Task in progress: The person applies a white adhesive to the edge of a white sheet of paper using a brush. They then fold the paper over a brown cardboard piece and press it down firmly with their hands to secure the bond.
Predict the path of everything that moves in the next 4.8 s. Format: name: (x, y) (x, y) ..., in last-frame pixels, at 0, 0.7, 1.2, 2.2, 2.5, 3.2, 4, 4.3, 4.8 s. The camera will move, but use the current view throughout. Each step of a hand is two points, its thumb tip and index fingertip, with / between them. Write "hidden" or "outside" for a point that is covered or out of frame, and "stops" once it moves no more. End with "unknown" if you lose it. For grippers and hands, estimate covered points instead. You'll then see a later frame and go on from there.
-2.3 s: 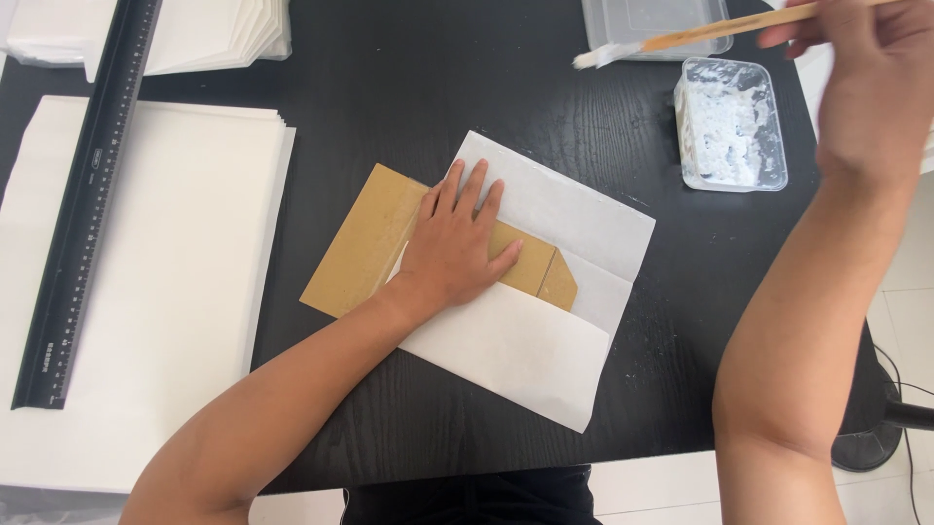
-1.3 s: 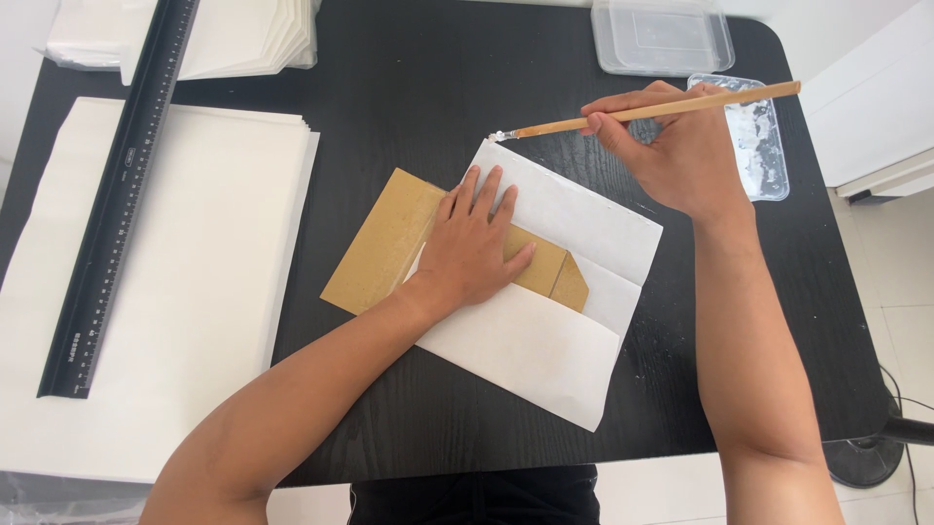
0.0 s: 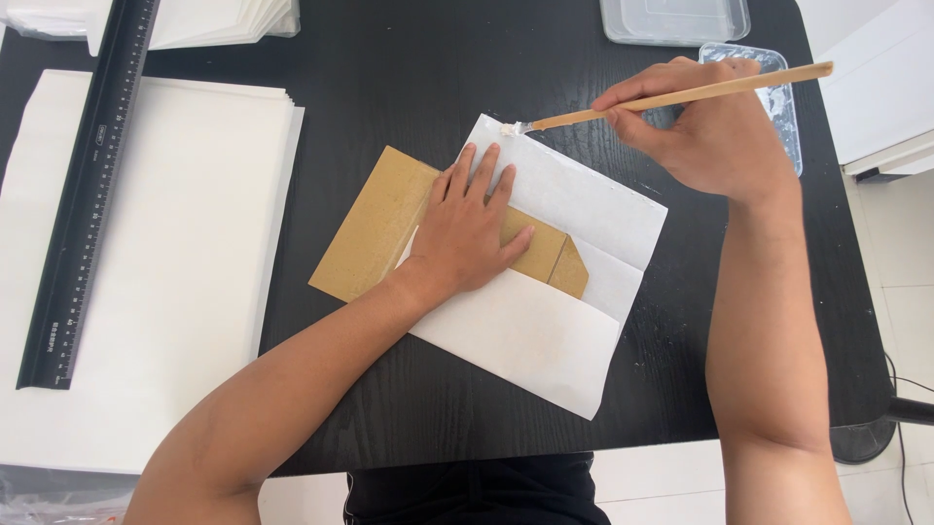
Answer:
wooden-handled glue brush: (667, 99) (679, 59) (654, 74) (650, 79) (668, 68) (660, 73) (634, 34) (571, 14) outside
left hand: (533, 227)/(511, 169) (530, 226)/(510, 170) (531, 226)/(510, 170) (532, 227)/(511, 169) (532, 227)/(509, 168) (532, 227)/(510, 167) (544, 243)/(508, 169) stops
right hand: (608, 108)/(598, 111) (610, 58)/(598, 68) (588, 76)/(582, 85) (585, 82)/(580, 101) (599, 66)/(594, 79) (594, 72)/(584, 80) (593, 42)/(604, 66) (558, 19)/(571, 75) (513, 8)/(518, 63)

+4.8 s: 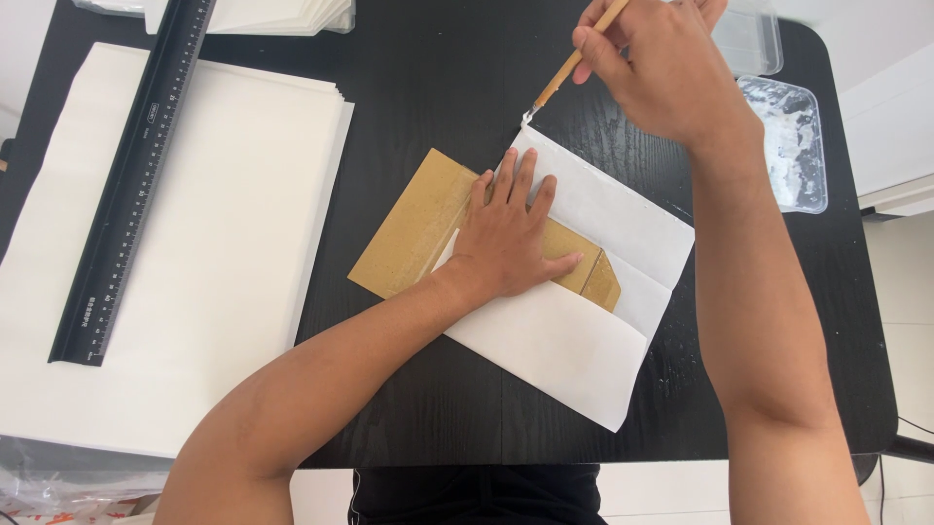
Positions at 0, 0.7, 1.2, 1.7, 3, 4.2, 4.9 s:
wooden-handled glue brush: (606, 20) (623, 19) (620, 26) (645, 37) (768, 100) (789, 142) (756, 104)
right hand: (587, 28)/(583, 80) (604, 28)/(606, 87) (604, 36)/(602, 78) (618, 35)/(611, 87) (695, 100)/(687, 118) (729, 141)/(716, 144) (691, 97)/(670, 119)

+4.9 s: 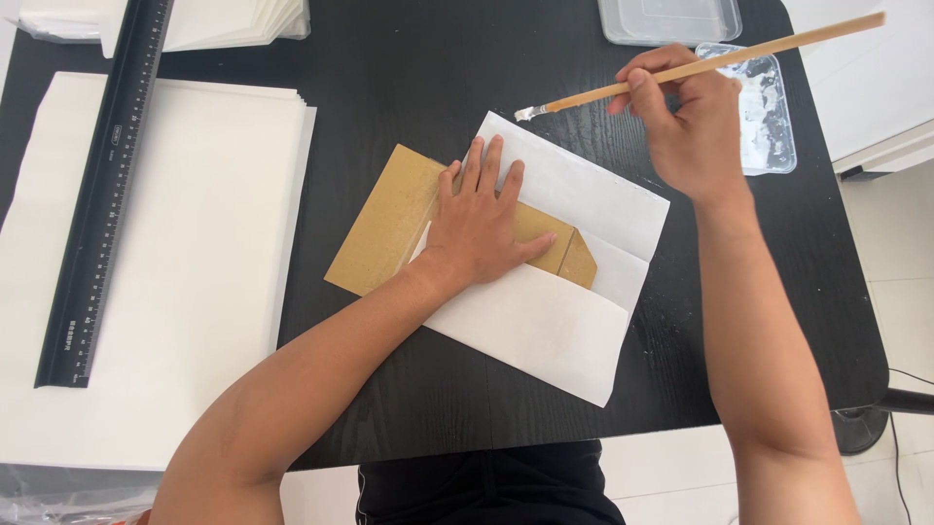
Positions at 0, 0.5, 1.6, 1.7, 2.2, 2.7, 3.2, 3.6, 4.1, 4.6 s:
wooden-handled glue brush: (696, 67) (676, 85) (726, 115) (733, 121) (713, 110) (713, 108) (736, 113) (749, 113) (731, 120) (759, 121)
right hand: (633, 67)/(618, 90) (621, 78)/(600, 118) (675, 104)/(651, 128) (679, 111)/(661, 130) (657, 107)/(637, 138) (661, 105)/(641, 132) (683, 110)/(663, 135) (696, 108)/(675, 131) (681, 113)/(659, 140) (706, 118)/(684, 138)

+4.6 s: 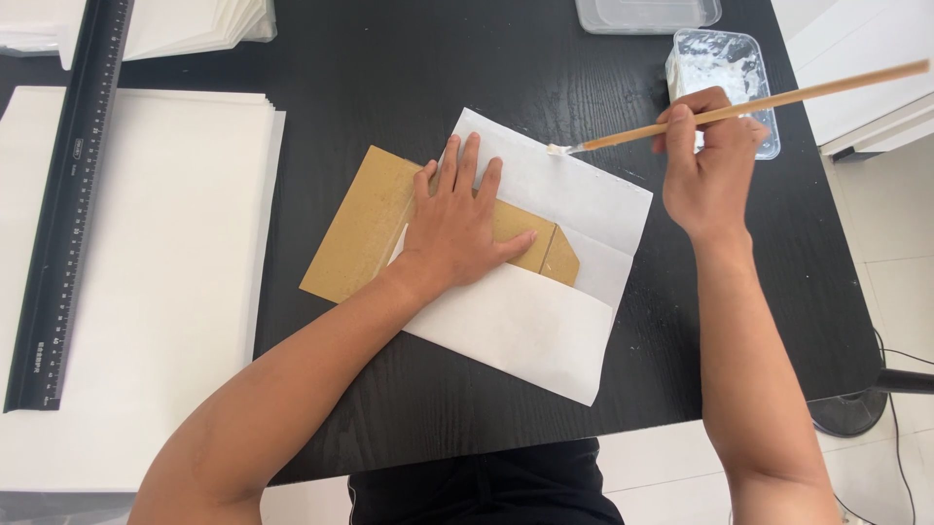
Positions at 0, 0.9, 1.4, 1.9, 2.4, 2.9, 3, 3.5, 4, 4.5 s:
wooden-handled glue brush: (736, 109) (738, 110) (757, 107) (772, 110) (884, 107) (871, 109) (871, 107) (862, 105) stops
right hand: (682, 108)/(661, 129) (680, 98)/(657, 117) (702, 98)/(679, 120) (718, 102)/(693, 124) (871, 100)/(848, 102) (850, 107)/(832, 116) (852, 106)/(837, 111) (850, 97)/(833, 105) (857, 90)/(832, 101) (840, 87)/(813, 101)

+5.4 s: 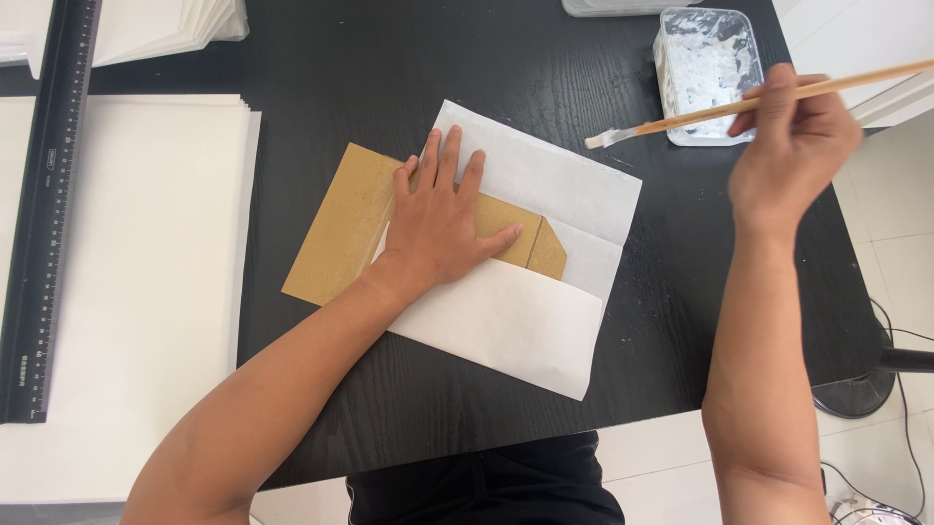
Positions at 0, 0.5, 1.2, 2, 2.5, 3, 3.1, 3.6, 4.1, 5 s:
wooden-handled glue brush: (771, 101) (743, 103) (753, 107) (778, 128) (791, 129) (811, 135) (801, 133) (714, 113) (710, 93) (627, 81)
right hand: (782, 65)/(747, 95) (700, 82)/(673, 126) (695, 96)/(681, 130) (693, 127)/(688, 140) (718, 126)/(703, 141) (751, 133)/(734, 137) (754, 119)/(737, 126) (654, 111)/(646, 117) (650, 94)/(642, 102) (581, 83)/(578, 91)

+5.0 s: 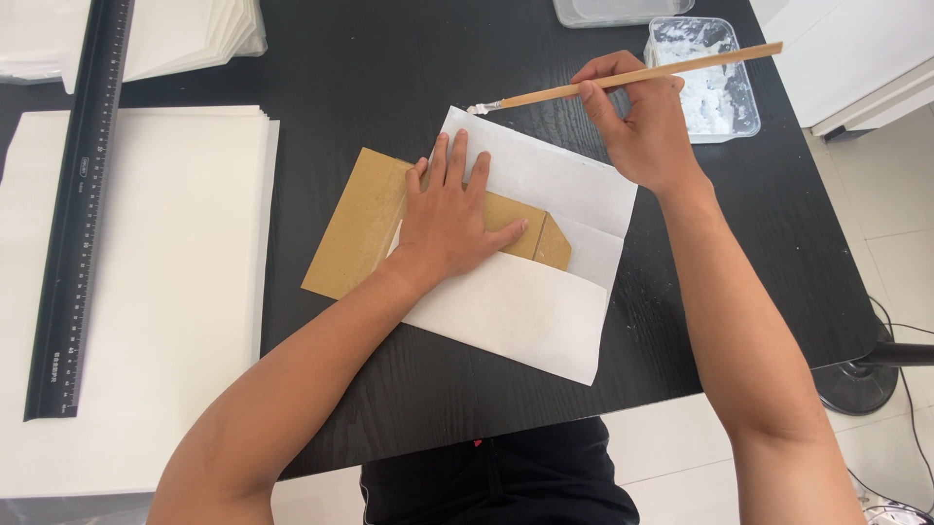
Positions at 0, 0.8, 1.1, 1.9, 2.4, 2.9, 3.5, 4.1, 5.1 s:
wooden-handled glue brush: (623, 79) (695, 81) (650, 77) (647, 65) (706, 94) (766, 116) (783, 118) (783, 118) (807, 125)
right hand: (581, 82)/(578, 90) (643, 91)/(633, 112) (607, 83)/(600, 92) (597, 80)/(592, 97) (655, 105)/(639, 126) (712, 129)/(702, 147) (744, 126)/(718, 155) (737, 122)/(719, 139) (775, 114)/(763, 123)

